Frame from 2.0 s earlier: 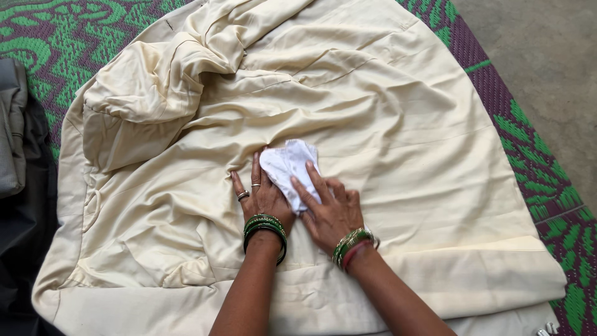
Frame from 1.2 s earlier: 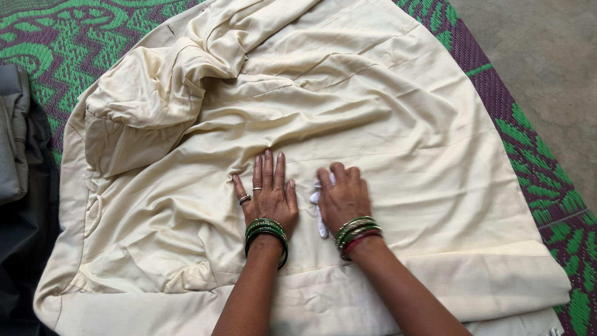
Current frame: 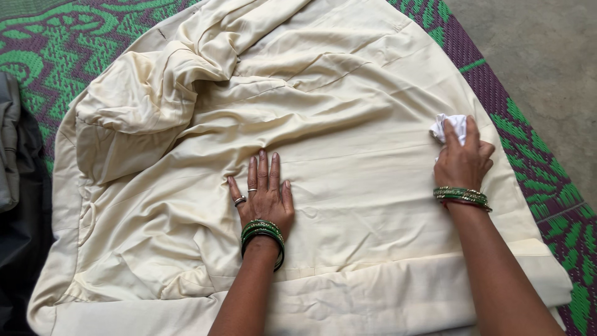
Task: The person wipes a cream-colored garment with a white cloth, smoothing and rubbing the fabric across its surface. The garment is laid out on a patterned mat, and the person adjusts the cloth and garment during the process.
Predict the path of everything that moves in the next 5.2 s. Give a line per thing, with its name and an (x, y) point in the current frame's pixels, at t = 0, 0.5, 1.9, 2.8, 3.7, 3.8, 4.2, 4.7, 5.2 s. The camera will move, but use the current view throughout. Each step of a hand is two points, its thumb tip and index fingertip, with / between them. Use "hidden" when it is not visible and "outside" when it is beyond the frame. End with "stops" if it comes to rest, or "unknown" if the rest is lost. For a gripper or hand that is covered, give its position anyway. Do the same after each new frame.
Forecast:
cream-colored jacket: (298, 168) (297, 168) (298, 169) (302, 155) (295, 163) (294, 163) (293, 159) (297, 151) (287, 146)
white cloth: (450, 131) (375, 142) (445, 122) (318, 184) (454, 131) (467, 125) (439, 132) (460, 109) (442, 58)
left hand: (284, 184)/(273, 154) (284, 184)/(273, 153) (283, 184)/(272, 153) (285, 184)/(275, 154) (357, 180)/(351, 148) (358, 181)/(351, 148) (359, 177)/(352, 145) (281, 135)/(278, 128) (260, 83)/(241, 61)
right hand: (444, 141)/(440, 118) (380, 158)/(372, 135) (441, 141)/(442, 114) (332, 196)/(313, 174) (457, 151)/(455, 120) (467, 144)/(468, 110) (445, 154)/(434, 125) (454, 112)/(472, 85) (435, 51)/(458, 25)

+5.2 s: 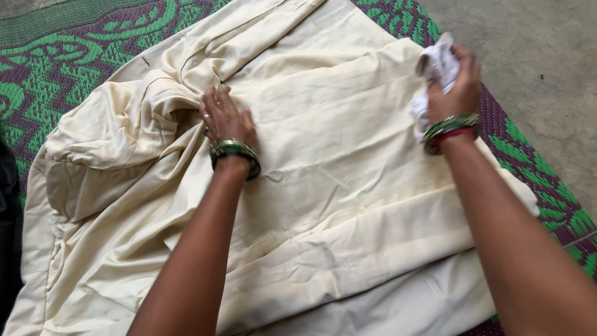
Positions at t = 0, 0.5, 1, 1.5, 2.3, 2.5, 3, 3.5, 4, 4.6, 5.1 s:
cream-colored jacket: (275, 173) (286, 172) (285, 168) (284, 172) (283, 191) (273, 192) (282, 194) (263, 211) (247, 209) (259, 202) (265, 175)
white cloth: (436, 79) (360, 159) (315, 193) (362, 143) (247, 227) (328, 176) (235, 235) (178, 233) (282, 184) (329, 179) (281, 194)
left hand: (246, 107)/(224, 85) (310, 230)/(279, 187) (301, 219)/(276, 181) (303, 216)/(276, 178) (218, 241)/(203, 201) (221, 233)/(200, 202) (196, 231)/(191, 201) (147, 257)/(148, 218) (117, 260)/(131, 225) (138, 254)/(135, 226) (241, 231)/(218, 200)
right hand: (427, 73)/(451, 46) (372, 183)/(371, 140) (329, 208)/(304, 183) (376, 163)/(366, 133) (264, 247)/(232, 226) (360, 210)/(337, 171) (254, 256)/(227, 237) (228, 259)/(190, 231) (308, 211)/(287, 181) (345, 213)/(330, 185) (308, 227)/(285, 203)

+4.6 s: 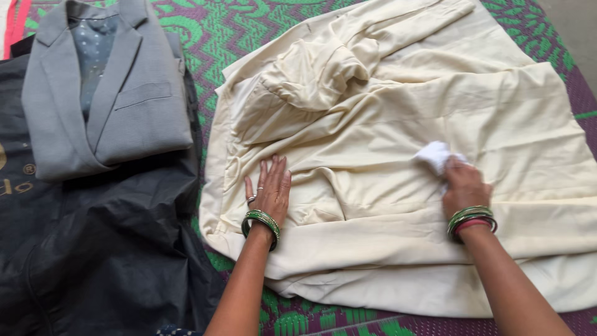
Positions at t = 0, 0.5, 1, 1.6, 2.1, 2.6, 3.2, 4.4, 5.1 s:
cream-colored jacket: (392, 157) (394, 139) (395, 145) (387, 140) (376, 153) (379, 151) (398, 157) (406, 181) (403, 181)
white cloth: (438, 157) (390, 161) (389, 170) (438, 147) (528, 137) (565, 151) (509, 148) (401, 280) (423, 267)
left hand: (287, 176)/(280, 157) (363, 180)/(346, 151) (396, 188)/(388, 159) (396, 186)/(389, 152) (429, 179)/(414, 146) (441, 187)/(414, 148) (416, 204)/(415, 173) (316, 268)/(312, 250) (276, 213)/(275, 219)
right hand: (446, 187)/(437, 161) (408, 193)/(390, 170) (406, 193)/(391, 167) (457, 182)/(446, 151) (532, 170)/(532, 146) (566, 176)/(567, 154) (517, 178)/(520, 150) (390, 283)/(404, 277) (351, 267)/(360, 267)

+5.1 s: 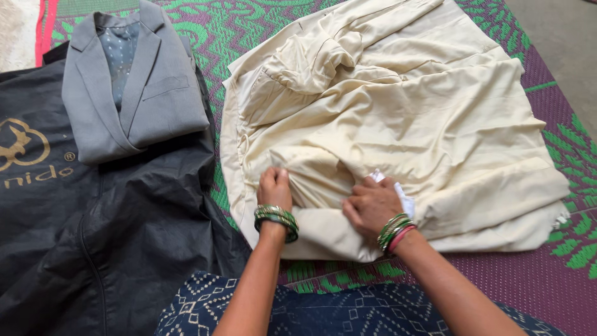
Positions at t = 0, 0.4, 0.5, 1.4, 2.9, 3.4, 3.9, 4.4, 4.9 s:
cream-colored jacket: (382, 135) (383, 132) (381, 130) (376, 124) (364, 124) (364, 127) (370, 133) (361, 131) (372, 130)
white cloth: (399, 196) (411, 211) (416, 213) (454, 213) (414, 252) (479, 196) (496, 235) stops
left hand: (283, 171)/(283, 178) (294, 161)/(299, 159) (293, 163)/(297, 164) (312, 176)/(321, 170) (350, 196)/(340, 185) (348, 205)/(340, 186) (338, 186)/(329, 196) (326, 173)/(336, 185) (346, 187)/(349, 182)
right hand: (346, 205)/(353, 207) (347, 191)/(350, 185) (350, 184)/(350, 177) (373, 194)/(373, 179) (403, 256)/(412, 203) (476, 219)/(472, 193) (368, 221)/(367, 212) (357, 228)/(371, 211) (396, 164)/(381, 162)

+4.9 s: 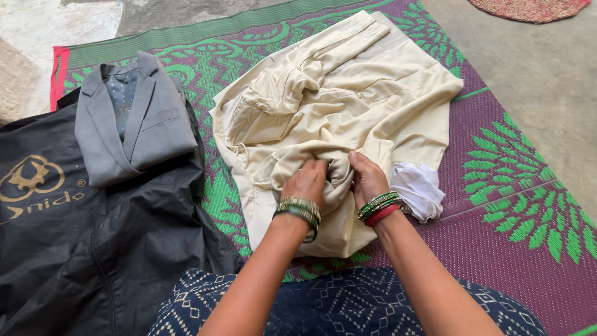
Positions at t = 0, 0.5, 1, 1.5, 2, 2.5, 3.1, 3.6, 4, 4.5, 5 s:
cream-colored jacket: (331, 129) (324, 128) (321, 129) (321, 130) (318, 131) (310, 126) (314, 122) (313, 128) (323, 128) (326, 135) (330, 134)
left hand: (315, 176)/(317, 172) (298, 177)/(296, 174) (308, 192)/(302, 192) (298, 152)/(298, 158) (309, 168)/(313, 167) (280, 188)/(282, 176) (315, 161)/(295, 152) (279, 160)/(295, 156) (318, 152)/(299, 151) (329, 153)/(323, 155) (299, 116)/(313, 125)
right hand: (351, 153)/(340, 154) (328, 158)/(315, 161) (327, 154)/(326, 166) (352, 166)/(358, 157) (331, 185)/(333, 178) (349, 169)/(346, 162) (320, 181)/(318, 163) (329, 182)/(329, 175) (347, 129)/(345, 137) (346, 121)/(332, 130) (344, 172)/(348, 169)

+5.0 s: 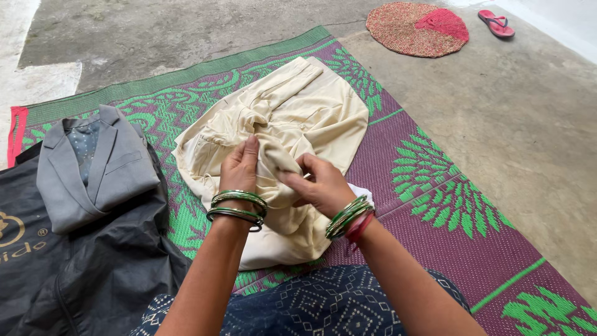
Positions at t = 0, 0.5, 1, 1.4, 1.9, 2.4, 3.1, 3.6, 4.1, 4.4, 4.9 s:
left hand: (250, 138)/(263, 144) (265, 146)/(268, 148) (288, 159)/(287, 159) (275, 142)/(268, 144) (279, 166)/(268, 173) (264, 160)/(277, 159) (267, 191)/(272, 170) (311, 155)/(288, 136) (303, 131)/(310, 139) (314, 145)/(298, 132) (302, 157)/(292, 158)
right hand: (286, 176)/(291, 175) (313, 168)/(304, 155) (316, 151)/(316, 140) (308, 161)/(319, 155) (328, 144)/(316, 137) (315, 156)/(319, 150) (339, 148)/(337, 140) (356, 124)/(352, 125) (328, 153)/(332, 145) (342, 142)/(338, 146) (368, 134)/(365, 138)

